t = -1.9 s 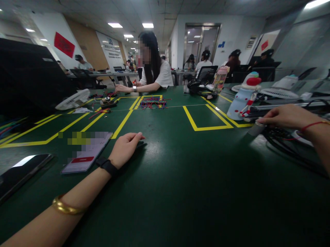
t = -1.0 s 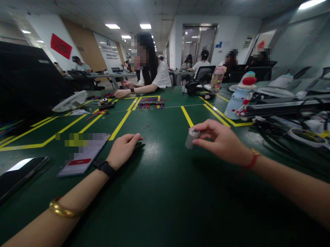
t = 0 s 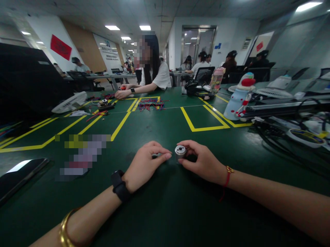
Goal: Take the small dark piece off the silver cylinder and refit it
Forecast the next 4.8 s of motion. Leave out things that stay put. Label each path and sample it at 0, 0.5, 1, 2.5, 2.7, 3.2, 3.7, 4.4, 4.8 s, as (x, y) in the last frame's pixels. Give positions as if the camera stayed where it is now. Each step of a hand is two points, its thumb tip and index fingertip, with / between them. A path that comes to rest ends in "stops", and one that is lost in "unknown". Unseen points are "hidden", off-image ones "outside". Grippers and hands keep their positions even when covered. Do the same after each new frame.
silver cylinder: (180, 153) (204, 133) hidden (247, 129) (247, 129) (247, 129) (247, 129) (216, 127) (175, 159)
small dark piece: (171, 154) (173, 161) (173, 161) (248, 122) (248, 122) hidden hidden hidden hidden
left hand: (172, 153)/(173, 154) (151, 140)/(152, 142) (138, 133)/(140, 137) (139, 134)/(141, 138) (138, 134)/(141, 138) (139, 134)/(141, 138) (139, 135)/(141, 138) (139, 135)/(141, 138) (142, 134)/(144, 137)
right hand: (182, 162)/(177, 147) (202, 138)/(204, 128) (221, 127)/(225, 122) (250, 123)/(251, 122) (250, 123)/(251, 122) (252, 123)/(253, 122) (252, 123)/(251, 122) (221, 128)/(220, 123) (180, 167)/(172, 153)

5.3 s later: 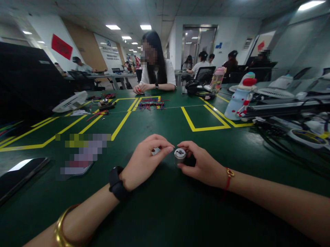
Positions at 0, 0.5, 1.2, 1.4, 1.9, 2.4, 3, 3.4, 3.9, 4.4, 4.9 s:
silver cylinder: (180, 156) (180, 156) (182, 155) (214, 128) (232, 128) (248, 128) (248, 128) (248, 128) (248, 128) (248, 128) (224, 121)
small dark piece: (174, 148) (173, 155) (172, 164) (172, 164) (172, 164) hidden hidden hidden hidden hidden hidden
left hand: (174, 149)/(177, 150) (179, 150)/(181, 151) (164, 151)/(165, 152) (141, 134)/(144, 139) (138, 133)/(141, 138) stops
right hand: (181, 167)/(178, 149) (179, 168)/(175, 150) (184, 163)/(179, 147) (211, 136)/(212, 127) (230, 125)/(239, 120) (182, 153)/(181, 153) (247, 120)/(249, 119) (253, 121)/(252, 119) (253, 123)/(251, 120) (253, 122)/(252, 120) (229, 122)/(227, 113)

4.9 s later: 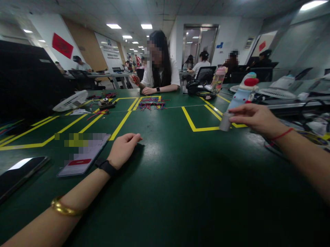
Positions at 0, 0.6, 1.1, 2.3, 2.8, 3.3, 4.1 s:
silver cylinder: (226, 121) (178, 158) (181, 155) (254, 128) stops
small dark piece: hidden (176, 154) (171, 152) (172, 164) (201, 127) (250, 121) hidden
left hand: (140, 135)/(142, 140) (159, 141)/(162, 141) (171, 153)/(173, 152) (142, 136)/(144, 140) stops
right hand: (231, 123)/(229, 114) (181, 170)/(179, 147) (182, 165)/(178, 147) (213, 131)/(216, 125) (204, 129)/(204, 129) (251, 121)/(252, 121) (259, 121)/(255, 121)

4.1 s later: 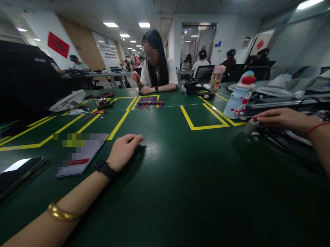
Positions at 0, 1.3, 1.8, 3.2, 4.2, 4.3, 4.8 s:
silver cylinder: (250, 127) (177, 153) (177, 153) (177, 155) (248, 127) stops
small dark piece: hidden hidden hidden (173, 162) (169, 159) (169, 159) (247, 115)
left hand: (141, 136)/(143, 140) (143, 136)/(144, 140) (177, 149)/(179, 147) (174, 161)/(173, 160) (142, 135)/(144, 138) stops
right hand: (256, 119)/(252, 119) (179, 159)/(176, 147) (179, 164)/(179, 143) (180, 165)/(174, 146) (185, 151)/(182, 145) (175, 163)/(170, 157) (245, 116)/(248, 115)

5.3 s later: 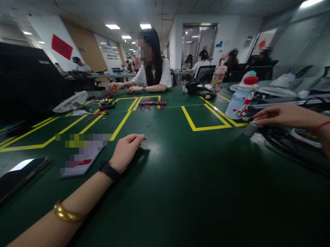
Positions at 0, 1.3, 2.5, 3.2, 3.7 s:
silver cylinder: (251, 129) (177, 157) (181, 156) (181, 156) (247, 128)
left hand: (145, 136)/(146, 139) (146, 137)/(147, 140) (175, 160)/(175, 161) (173, 158)/(174, 160) (137, 133)/(139, 136)
right hand: (257, 123)/(256, 119) (179, 166)/(176, 153) (183, 166)/(178, 146) (184, 165)/(178, 149) (243, 128)/(248, 121)

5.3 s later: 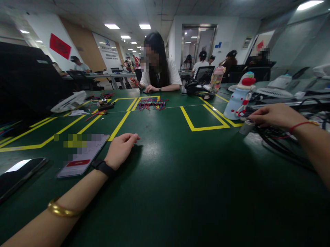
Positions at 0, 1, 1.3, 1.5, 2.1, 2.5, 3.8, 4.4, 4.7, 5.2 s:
silver cylinder: (247, 128) (247, 128) (246, 127) (230, 123) (178, 157) (178, 158) hidden (245, 127) stops
small dark piece: (249, 119) hidden hidden hidden (176, 153) (175, 145) (174, 164) (188, 148) (239, 114) (250, 119)
left hand: (139, 135)/(140, 139) (138, 136)/(140, 140) (139, 135)/(140, 140) (139, 135)/(140, 140) (161, 145)/(165, 141) (172, 147)/(175, 149) (137, 134)/(138, 138) stops
right hand: (249, 119)/(252, 120) (248, 121)/(249, 121) (247, 128)/(253, 122) (231, 123)/(235, 117) (180, 169)/(180, 144) (181, 168)/(177, 148) unknown

